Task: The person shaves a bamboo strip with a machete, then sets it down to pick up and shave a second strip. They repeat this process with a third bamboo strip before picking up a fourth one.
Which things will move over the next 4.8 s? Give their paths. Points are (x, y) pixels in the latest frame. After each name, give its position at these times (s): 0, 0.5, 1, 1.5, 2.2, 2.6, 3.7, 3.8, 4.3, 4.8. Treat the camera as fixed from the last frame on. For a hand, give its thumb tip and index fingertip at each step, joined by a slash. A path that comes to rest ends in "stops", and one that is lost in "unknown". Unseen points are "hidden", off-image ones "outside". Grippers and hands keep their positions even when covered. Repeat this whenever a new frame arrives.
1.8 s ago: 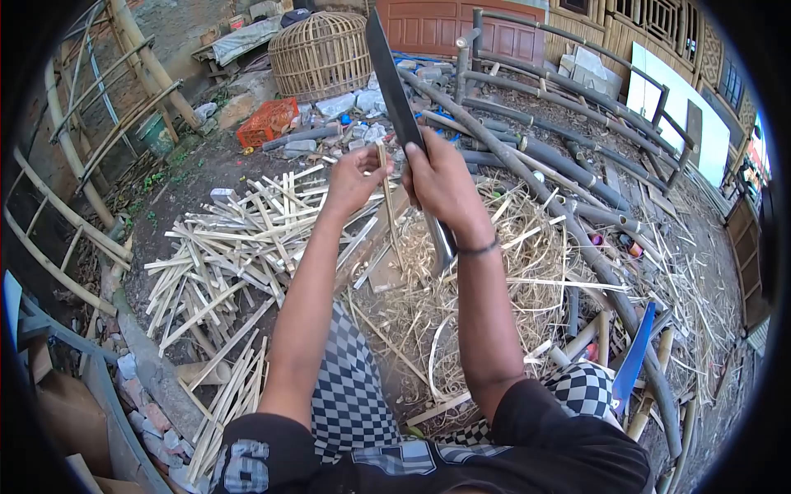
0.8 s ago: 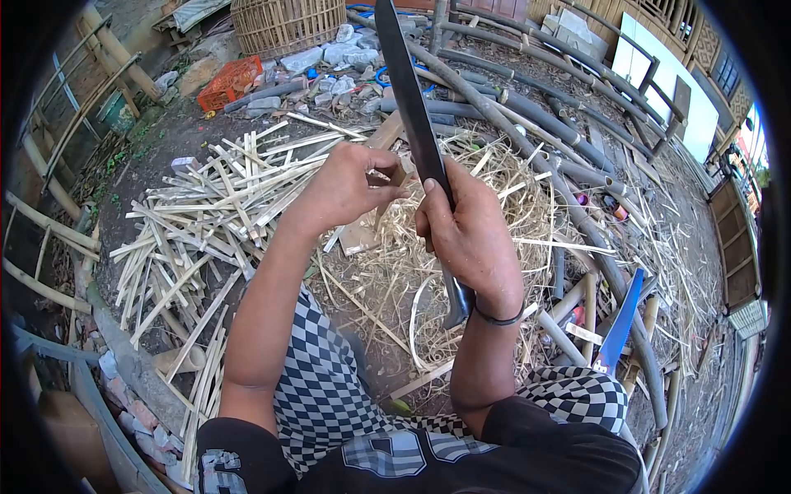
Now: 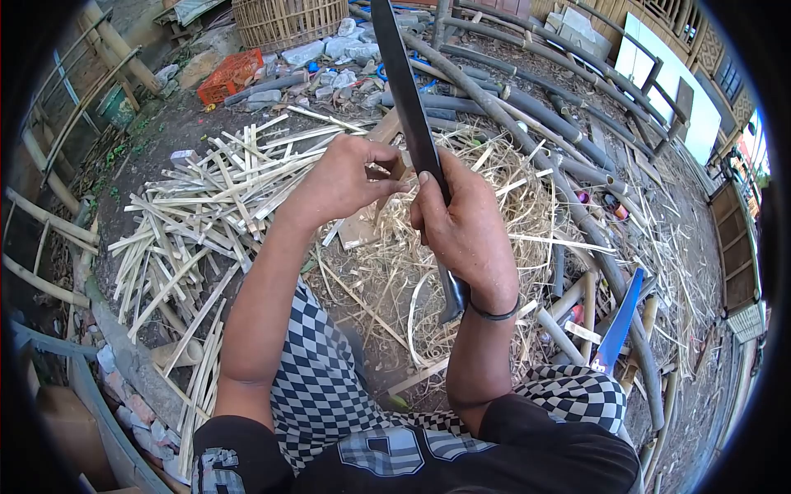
machete: (419, 142) (417, 143) (369, 143) (370, 137) (404, 142) (404, 143) (402, 132) (409, 126) (396, 125) (393, 123)
bamboo strip: (388, 191) (391, 193) (374, 194) (371, 188) (389, 180) (391, 178) (389, 161) (390, 149) (381, 158) (382, 169)
left hand: (403, 183)/(396, 167) (401, 184)/(394, 170) (371, 200)/(377, 182) (370, 197)/(377, 174) (395, 192)/(395, 179) (394, 189)/(396, 176) (396, 169)/(396, 158) (398, 160)/(398, 143) (391, 173)/(389, 156) (384, 177)/(377, 155)
right hand: (427, 180)/(418, 163) (421, 181)/(425, 155) (388, 230)/(401, 181) (381, 216)/(392, 183) (409, 194)/(408, 171) (404, 190)/(410, 175) (401, 166)/(400, 153) (397, 160)/(403, 150) (397, 167)/(400, 159) (399, 151)/(403, 145)

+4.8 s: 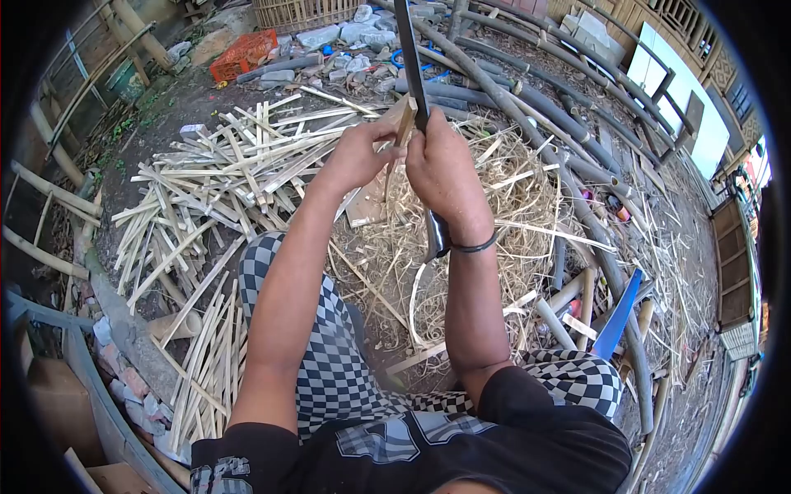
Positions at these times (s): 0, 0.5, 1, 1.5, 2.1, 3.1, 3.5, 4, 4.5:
machete: (418, 101) (425, 51) (407, 65) (409, 67) (400, 72) (393, 82) (396, 70) (412, 97) (408, 100)
bamboo strip: (399, 146) (401, 126) (398, 137) (400, 142) (399, 147) (402, 145) (399, 145) (404, 144) (394, 146)
left hand: (401, 153)/(395, 132) (412, 88)/(412, 79) (397, 78)/(412, 80) (402, 77)/(417, 80) (397, 82)/(413, 87) (401, 87)/(424, 91) (404, 87)/(380, 81) (412, 80)/(405, 70) (409, 73)/(399, 68)
right hand: (421, 127)/(425, 123) (431, 69)/(426, 75) (432, 95)/(419, 75) (426, 84)/(419, 56) (428, 100)/(427, 70) (417, 114)/(417, 106) (427, 102)/(434, 110) (415, 111)/(423, 109) (411, 104)/(416, 104)

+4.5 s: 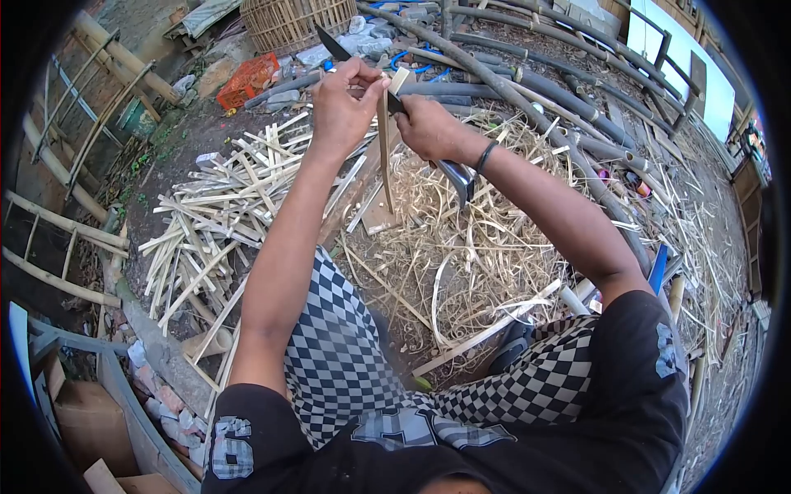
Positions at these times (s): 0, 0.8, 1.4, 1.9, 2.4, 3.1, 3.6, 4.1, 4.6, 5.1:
machete: (394, 104) (375, 113) (394, 106) (390, 122) (375, 121) (372, 141) (358, 127) (381, 163) (388, 180) (401, 144)
bamboo strip: (384, 151) (375, 147) (384, 146) (379, 146) (371, 147) (358, 152) (349, 149) (357, 143) (353, 158) (368, 136)
left hand: (386, 78)/(376, 75) (384, 73)/(370, 52) (395, 65)/(392, 67) (394, 66)/(384, 73) (378, 71)/(371, 76) (357, 68)/(348, 79) (341, 71)/(337, 76) (342, 106)/(340, 104) (356, 148)/(328, 105) (351, 120)/(345, 118)
right hand: (397, 107)/(403, 106) (382, 125)/(388, 137) (403, 115)/(414, 118) (391, 129)/(403, 134) (390, 132)/(399, 132) (381, 149)/(392, 150) (360, 134)/(374, 143) (406, 172)/(408, 170) (406, 189)/(411, 188) (409, 154)/(418, 158)

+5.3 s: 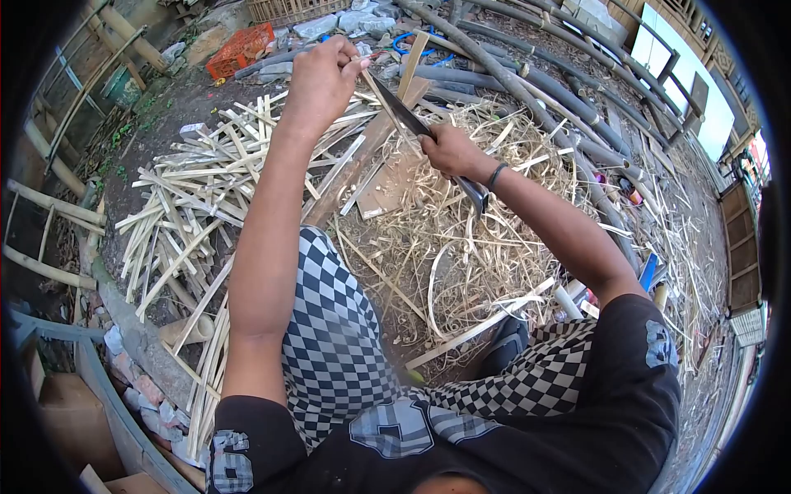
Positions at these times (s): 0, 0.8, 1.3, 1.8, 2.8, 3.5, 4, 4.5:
machete: (418, 127) (397, 139) (397, 152) (381, 137) (396, 156) (391, 156) (378, 123) (406, 203)
bamboo strip: (389, 114) (367, 130) (369, 134) (362, 121) (370, 127) (362, 129) (364, 116) (369, 115)
left hand: (368, 60)/(355, 53) (361, 61)/(343, 51) (371, 67)/(351, 59) (355, 65)/(337, 54) (376, 76)/(356, 65) (355, 79)/(338, 71) (361, 79)/(344, 70) (357, 65)/(344, 52)
right hand: (421, 135)/(429, 147) (396, 140)/(405, 159) (395, 163)/(400, 178) (381, 148)/(388, 158) (394, 164)/(399, 171) (392, 170)/(398, 178) (380, 153)/(382, 154) (396, 213)/(396, 223)

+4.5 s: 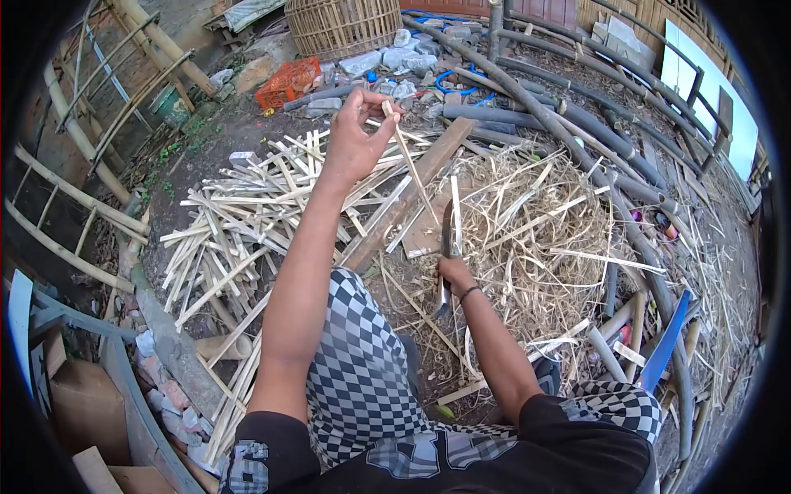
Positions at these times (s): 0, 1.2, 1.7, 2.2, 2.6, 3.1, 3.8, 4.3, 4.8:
machete: (446, 245) (466, 145) (454, 166) (429, 195) (472, 152) (441, 187) (451, 174) (440, 212) (426, 203)
left hand: (399, 116)/(387, 102) (420, 145)/(417, 133) (403, 125)/(396, 107) (400, 129)/(388, 116) (400, 127)/(390, 116) (407, 133)/(397, 121) (410, 133)/(400, 121) (409, 135)/(401, 123) (410, 125)/(401, 113)
right hand: (437, 254)/(436, 264) (456, 163)/(445, 156) (447, 186)/(444, 188) (431, 212)/(434, 217) (465, 174)/(459, 183) (444, 204)/(444, 204) (452, 200)/(453, 200) (441, 229)/(446, 230) (430, 227)/(435, 225)

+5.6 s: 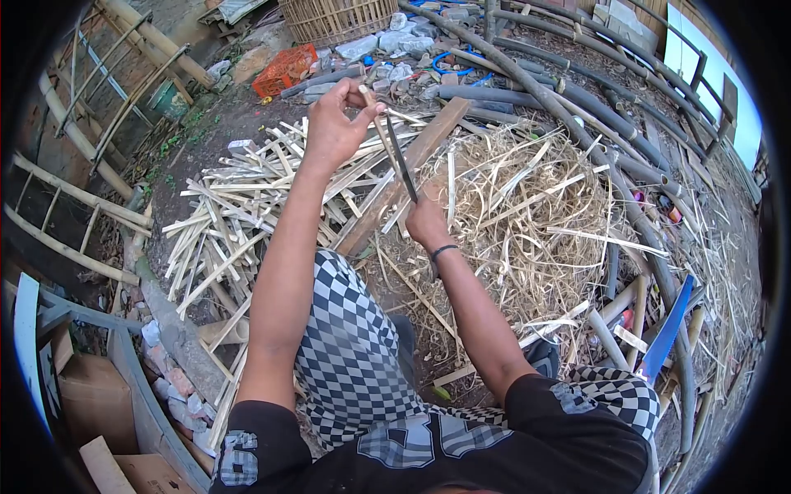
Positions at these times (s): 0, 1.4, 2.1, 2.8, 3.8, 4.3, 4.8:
machete: (408, 183) (416, 199) (419, 208) (429, 225) (442, 230) (408, 153) (391, 160)
left hand: (380, 105)/(367, 98) (370, 100)/(358, 95) (357, 102)/(346, 98) (346, 100)/(335, 96) (341, 98)/(339, 90) (386, 113)/(383, 106) (353, 113)/(349, 105)
right hand: (410, 193)/(415, 193) (419, 213)/(424, 211) (424, 232)/(427, 228) (434, 247)/(437, 242) (441, 245)/(445, 249) (411, 182)/(417, 176) (398, 186)/(402, 184)

